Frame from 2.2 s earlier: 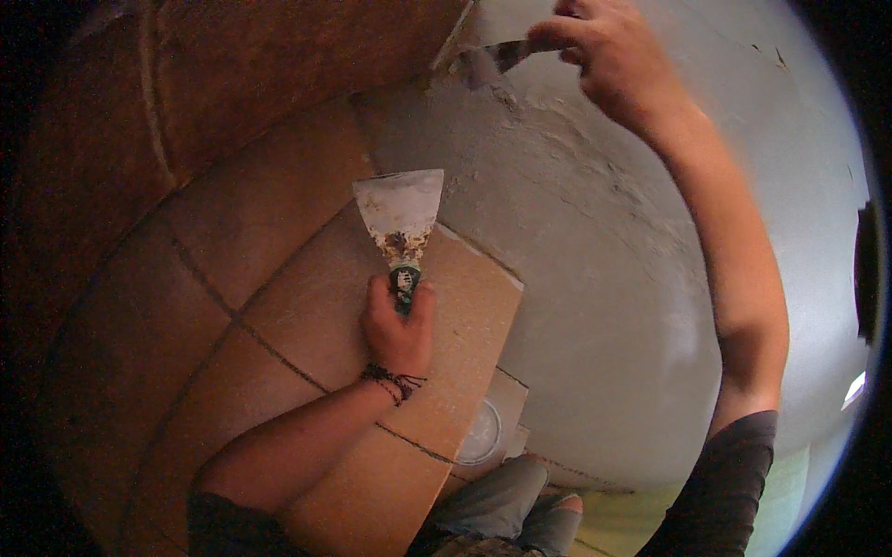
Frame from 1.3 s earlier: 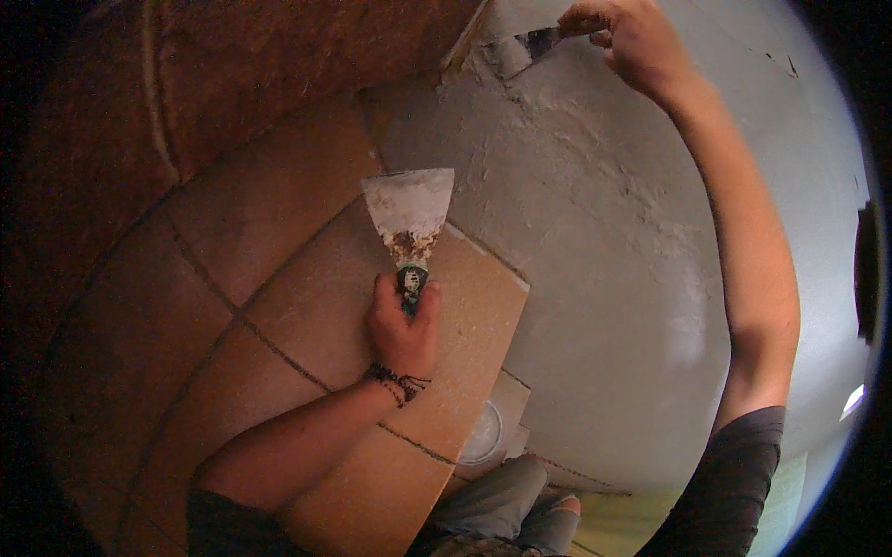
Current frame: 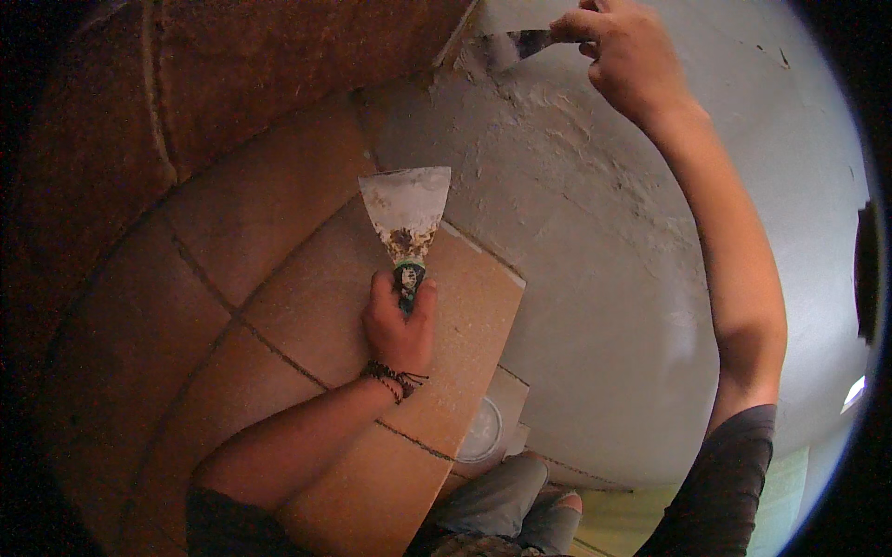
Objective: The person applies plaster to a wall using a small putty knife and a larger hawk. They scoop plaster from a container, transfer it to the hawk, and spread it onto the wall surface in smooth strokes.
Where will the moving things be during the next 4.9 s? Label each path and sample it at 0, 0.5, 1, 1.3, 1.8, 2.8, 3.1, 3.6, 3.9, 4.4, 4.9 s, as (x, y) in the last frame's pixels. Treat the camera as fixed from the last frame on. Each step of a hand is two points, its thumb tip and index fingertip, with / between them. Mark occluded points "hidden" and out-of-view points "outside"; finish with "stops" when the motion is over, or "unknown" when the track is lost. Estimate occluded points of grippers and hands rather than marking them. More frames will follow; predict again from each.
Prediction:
wide putty knife with green and black handle: (408, 245) (411, 247) (411, 250) (408, 249) (451, 264) (521, 432) (520, 441) (518, 436) (514, 454) (529, 413) (530, 441)
narrow putty knife with wooden handle: (544, 39) (574, 47) (563, 41) (548, 71) (607, 141) (642, 434) (635, 439) (612, 457) (606, 469) (618, 470) (578, 488)
left hand: (428, 282)/(409, 283) (429, 286)/(410, 281) (430, 288)/(412, 287) (428, 286)/(411, 284) (449, 307)/(434, 301) (490, 457)/(494, 433) (488, 463)/(495, 437) (494, 465)/(493, 438) (486, 476)/(493, 448) (500, 444)/(503, 419) (489, 459)/(504, 442)
right hand: (591, 40)/(565, 35) (621, 51)/(592, 39) (609, 48)/(590, 33) (594, 77)/(568, 68) (649, 170)/(629, 157) (658, 448)/(662, 428) (635, 458)/(650, 435) (617, 473)/(621, 458) (629, 467)/(602, 471) (625, 487)/(609, 486) (581, 514)/(576, 503)

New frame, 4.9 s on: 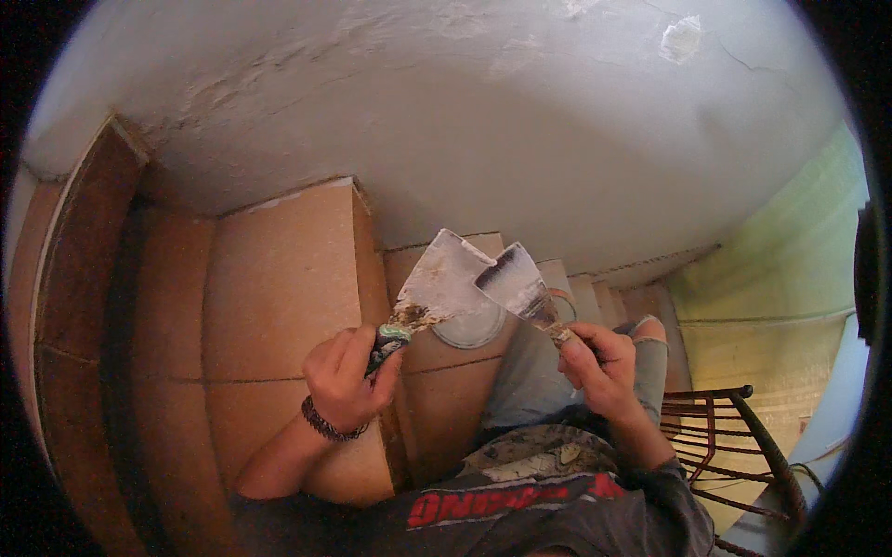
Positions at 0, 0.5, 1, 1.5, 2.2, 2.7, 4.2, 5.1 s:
wide putty knife with green and black handle: (417, 309) (408, 318) (391, 316) (393, 310) (418, 340) (443, 333) (482, 414) (482, 405)
narrow putty knife with wooden handle: (544, 319) (541, 340) (570, 345) (523, 314) (573, 317) (634, 305) outside outside
left hand: (391, 348)/(375, 329) (363, 345)/(356, 332) (347, 329)/(343, 317) (404, 354)/(376, 334) (408, 376)/(391, 348) (443, 380)/(437, 372) (509, 428)/(510, 433) (508, 418)/(509, 421)
right hand: (565, 347)/(558, 336) (568, 365)/(548, 370) (603, 365)/(576, 362) (546, 344)/(535, 331) (600, 316)/(580, 334) (653, 314)/(619, 333) (686, 19)/outside (541, 118)/(605, 27)

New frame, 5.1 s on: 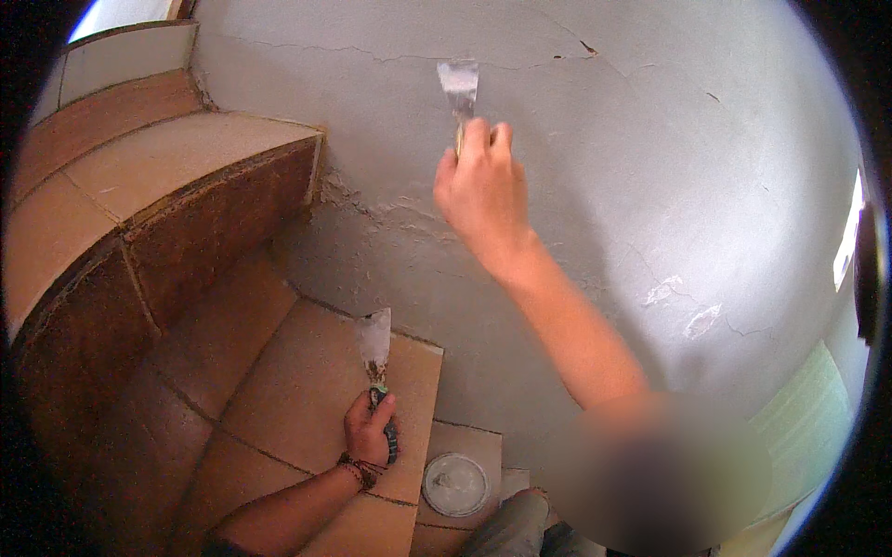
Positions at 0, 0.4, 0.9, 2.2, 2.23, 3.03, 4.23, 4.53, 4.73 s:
wide putty knife with green and black handle: (376, 373) (375, 374) (381, 377) (417, 391) (418, 389) (347, 314) (354, 319) (360, 316) (361, 320)
narrow putty knife with wooden handle: (463, 121) (448, 128) (467, 109) (565, 345) (564, 343) (432, 437) (437, 442) (431, 456) (436, 437)
left hand: (389, 394)/(388, 407) (391, 396)/(390, 407) (394, 398)/(394, 410) (415, 421)/(396, 419) (413, 421)/(394, 418) (354, 332)/(346, 341) (360, 341)/(353, 348) (367, 339)/(359, 348) (369, 340)/(361, 349)
right hand: (452, 157)/(470, 140) (431, 167)/(451, 148) (448, 147)/(466, 129) (593, 348)/(564, 353) (591, 351)/(562, 355) (442, 450)/(443, 439) (443, 455)/(445, 450) (438, 465)/(441, 462) (439, 452)/(444, 452)

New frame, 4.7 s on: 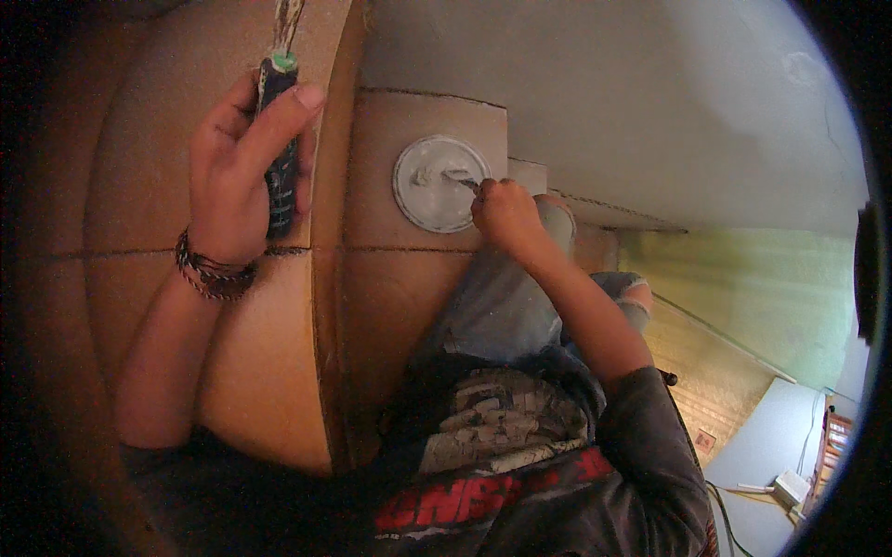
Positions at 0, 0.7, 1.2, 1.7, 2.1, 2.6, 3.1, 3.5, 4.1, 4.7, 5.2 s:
wide putty knife with green and black handle: (283, 49) (313, 49) (337, 61) (340, 53) (348, 51) (350, 53) (346, 61) (346, 66) (285, 59) stops
narrow putty knife with wooden handle: (474, 185) (528, 196) (514, 180) (469, 181) (475, 179) (474, 188) (475, 186) (490, 201) (495, 204) (483, 219) (491, 212)
left hand: (312, 84)/(306, 108) (335, 103)/(319, 123) (351, 119)/(331, 131) (357, 110)/(336, 125) (366, 106)/(345, 125) (368, 107)/(350, 123) (364, 114)/(348, 128) (361, 111)/(347, 127) (305, 89)/(310, 110) (303, 84)/(314, 97) (299, 84)/(310, 105)
right hand: (480, 207)/(487, 206) (556, 203)/(538, 208) (532, 180)/(531, 188) (467, 201)/(474, 201) (476, 197)/(481, 198) (480, 204)/(483, 203) (478, 204)/(483, 203) (499, 201)/(508, 201) (512, 193)/(507, 200) (502, 216)/(498, 218) (508, 218)/(506, 221)

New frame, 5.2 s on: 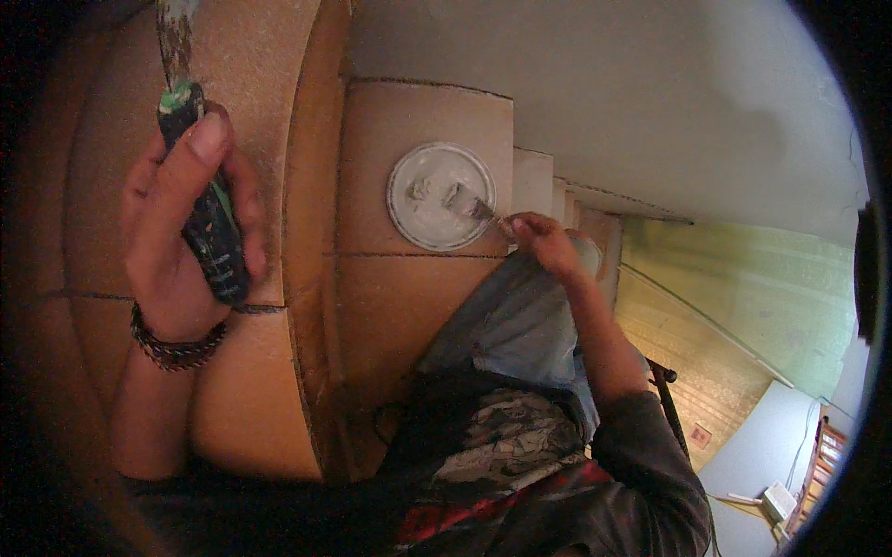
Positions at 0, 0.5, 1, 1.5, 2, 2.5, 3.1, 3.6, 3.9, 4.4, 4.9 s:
wide putty knife with green and black handle: (178, 78) (181, 75) (181, 76) (142, 110) (143, 105) (263, 90) (381, 119) (394, 150) (367, 162) (424, 185) (585, 192)
narrow putty knife with wooden handle: (493, 216) (508, 209) (504, 173) (472, 154) (471, 157) (537, 183) (575, 120) (618, 133) (594, 147) (649, 195) (720, 183)
left hand: (204, 118)/(235, 138) (205, 119)/(240, 136) (207, 115)/(240, 128) (172, 152)/(213, 153) (177, 147)/(209, 153) (280, 155)/(267, 167) (349, 211)/(328, 175) (336, 231)/(314, 188) (362, 250)/(322, 218) (406, 252)/(387, 221) (540, 279)/(486, 225)
right hand: (512, 224)/(509, 226) (525, 210)/(522, 211) (515, 166)/(516, 165) (491, 133)/(487, 131) (482, 141)/(478, 137) (560, 173)/(532, 175) (630, 134)/(598, 135) (656, 157)/(627, 147) (631, 190)/(594, 155) (668, 250)/(642, 199) (725, 230)/(715, 185)

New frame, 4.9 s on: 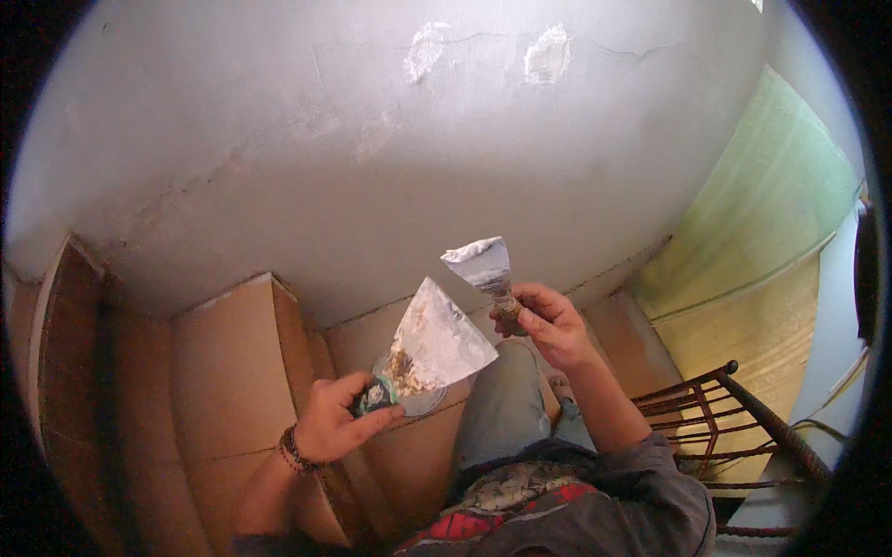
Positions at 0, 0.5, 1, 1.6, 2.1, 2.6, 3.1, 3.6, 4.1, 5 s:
wide putty knife with green and black handle: (406, 370) (431, 365) (423, 383) (401, 370) (404, 354) (429, 368) (416, 376) (397, 377) (405, 354) (435, 357)
narrow putty knife with wooden handle: (500, 294) (533, 306) (546, 312) (556, 331) (545, 358) (532, 377) (563, 405) (549, 422) (552, 395) (532, 337)
left hand: (399, 410)/(375, 401) (416, 405)/(398, 387) (400, 420)/(393, 400) (397, 407)/(379, 393) (390, 390)/(375, 372) (393, 392)/(390, 379) (382, 385)/(378, 370) (358, 376)/(363, 364) (409, 380)/(390, 368) (433, 397)/(408, 384)
right hand: (520, 315)/(504, 294) (545, 320)/(543, 295) (565, 319)/(558, 300) (580, 344)/(563, 326) (574, 378)/(564, 364) (570, 391)/(554, 391) (598, 415)/(575, 409) (586, 433)/(556, 423) (580, 421)/(559, 403) (556, 367)/(536, 350)

